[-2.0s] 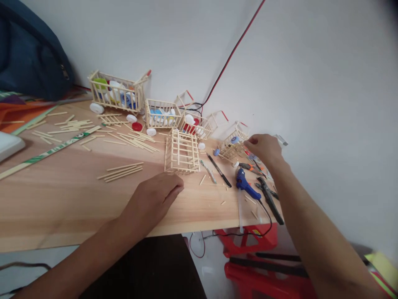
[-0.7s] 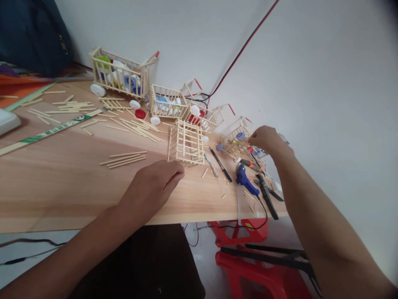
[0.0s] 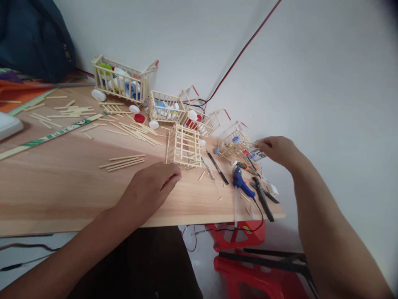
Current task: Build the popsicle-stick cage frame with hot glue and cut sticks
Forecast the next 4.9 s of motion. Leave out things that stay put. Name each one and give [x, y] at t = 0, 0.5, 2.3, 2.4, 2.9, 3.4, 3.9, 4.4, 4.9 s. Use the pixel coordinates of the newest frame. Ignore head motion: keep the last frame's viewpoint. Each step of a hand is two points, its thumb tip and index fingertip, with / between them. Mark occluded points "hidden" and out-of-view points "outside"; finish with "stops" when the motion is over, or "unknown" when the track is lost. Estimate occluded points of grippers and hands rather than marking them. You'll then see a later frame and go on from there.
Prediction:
black cutting pliers: [262, 197] [262, 197] hidden [266, 217] [233, 213] [214, 215] [204, 216] stops
short wooden stick: hidden [207, 195] hidden hidden hidden [203, 211] [198, 212] [196, 216] [194, 219]
left hand: [177, 176]/[176, 182] [211, 201]/[216, 196] [200, 206]/[195, 212] [211, 216]/[206, 224] [199, 220]/[195, 231] [207, 216]/[197, 213] [201, 218]/[198, 211] [204, 218]/[193, 217] [175, 204]/[184, 204]
right hand: [260, 147]/[257, 152] [219, 194]/[219, 204] unknown

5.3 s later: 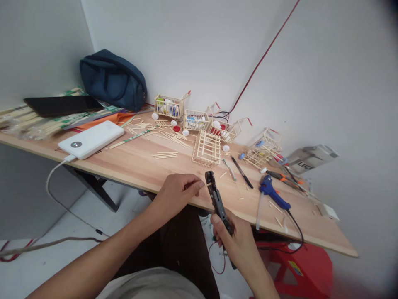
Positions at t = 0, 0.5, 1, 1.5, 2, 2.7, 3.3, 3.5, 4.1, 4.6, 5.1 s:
black cutting pliers: [218, 203] [220, 212] [221, 215] [225, 217] [230, 216] [231, 217] [237, 211] [248, 216] [256, 219] [273, 183] [265, 171]
short wooden stick: [206, 184] [212, 193] [215, 193] [220, 196] [227, 195] [228, 196] [229, 190] [231, 190] [235, 190] [240, 190] [230, 187]
short wooden stick: [223, 174] [223, 174] [223, 174] [223, 174] [223, 174] [223, 174] [223, 174] [223, 174] [228, 179] [235, 185] [224, 184]
left hand: [203, 185]/[203, 195] [212, 191]/[214, 200] [214, 193]/[215, 201] [217, 195]/[215, 203] [225, 196]/[224, 201] [226, 196]/[225, 202] [226, 188]/[224, 196] [222, 176]/[222, 180] [225, 174]/[229, 176] [247, 195]/[236, 196] [230, 183]/[231, 187]
right hand: [212, 216]/[213, 226] [216, 222]/[215, 235] [216, 221]/[219, 237] [216, 223]/[216, 251] [223, 221]/[223, 248] [224, 221]/[222, 247] [230, 216]/[235, 243] [242, 218]/[234, 241] [250, 222]/[237, 241] [245, 188]/[237, 190] [235, 180]/[235, 182]

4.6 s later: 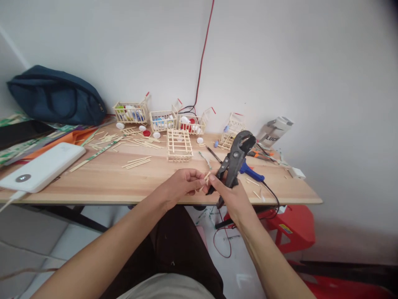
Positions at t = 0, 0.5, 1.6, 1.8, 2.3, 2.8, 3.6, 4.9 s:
black cutting pliers: [234, 164] [225, 154] [224, 171] [224, 171] [228, 178] [222, 183] [216, 179] [209, 195]
short wooden stick: [207, 178] [196, 178] [189, 175] [190, 176] [190, 177] [189, 181] [191, 177] [192, 187]
short wooden stick: [207, 174] [197, 176] [194, 174] [195, 175] [195, 177] [193, 180] [195, 176] [196, 188]
left hand: [212, 181]/[206, 185] [193, 174]/[199, 178] [190, 168]/[188, 176] [194, 170]/[192, 180] [195, 174]/[193, 183] [196, 179]/[192, 188] [198, 180]/[197, 188] [197, 190]/[195, 198]
right hand: [211, 175]/[207, 178] [201, 170]/[204, 171] [197, 178]/[197, 179] [195, 180]/[196, 181] [193, 187]/[197, 181] [191, 190]/[194, 188] [190, 187]/[190, 194] [215, 207]/[209, 209]

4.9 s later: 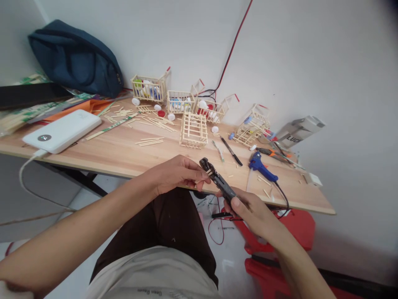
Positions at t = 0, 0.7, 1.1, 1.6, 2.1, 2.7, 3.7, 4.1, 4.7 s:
black cutting pliers: [221, 184] [220, 193] [224, 193] [225, 189] [248, 195] [228, 186] [229, 189] [237, 174] [219, 158]
short wooden stick: [208, 173] [209, 181] [216, 181] [216, 178] [182, 152] [139, 129] [137, 127] stops
short wooden stick: [210, 175] [210, 183] [216, 184] [197, 167] [183, 154] [141, 132] stops
bunch of wooden sticks: [150, 141] [150, 141] [150, 141] [150, 141] [150, 141] [150, 141] [151, 136] [169, 142] [205, 169]
left hand: [213, 177]/[209, 184] [214, 186]/[209, 191] [218, 187]/[214, 191] [219, 183]/[217, 185] [184, 154]/[180, 160] [141, 132]/[141, 132] [145, 141]/[152, 143] [170, 147]/[171, 156] [213, 176]/[202, 188]
right hand: [228, 197]/[218, 198] [219, 204]/[223, 219] [221, 203]/[227, 219] [222, 197]/[230, 217] [250, 196]/[240, 219] [229, 187]/[221, 207] [230, 192]/[221, 210] [221, 176]/[213, 185] [203, 166]/[203, 171]

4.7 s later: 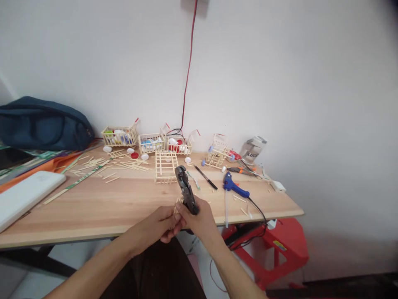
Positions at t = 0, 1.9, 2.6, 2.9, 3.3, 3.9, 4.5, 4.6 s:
black cutting pliers: [187, 194] [258, 190] [260, 195] stops
bunch of wooden sticks: [178, 208] [169, 202] [167, 197] [164, 196] [164, 200] stops
left hand: [186, 213]/[178, 229] [177, 200]/[177, 205] [173, 201]/[174, 208] [171, 200]/[176, 202] [172, 203]/[174, 214] [119, 182]/[125, 178] [109, 188]/[118, 189] [110, 188]/[117, 189]
right hand: [176, 204]/[178, 208] [264, 179]/[262, 181] [169, 198]/[167, 198] [168, 195]/[166, 197] [168, 198]/[166, 202] [167, 196]/[170, 203] [166, 194]/[171, 203] [165, 193]/[171, 202]

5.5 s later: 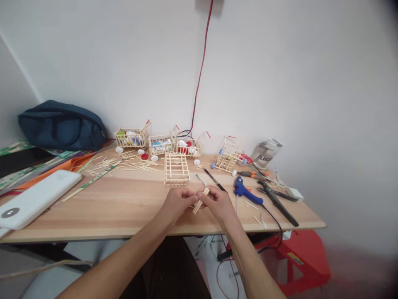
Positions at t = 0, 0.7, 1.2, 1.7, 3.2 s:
bunch of wooden sticks: [201, 200] [220, 175] [214, 177] stops
left hand: [204, 196]/[201, 200] [190, 202]/[190, 209] [186, 205]/[189, 210] stops
right hand: [196, 193]/[197, 197] [215, 175]/[216, 173] [214, 171]/[215, 167] [199, 172]/[199, 167] unknown

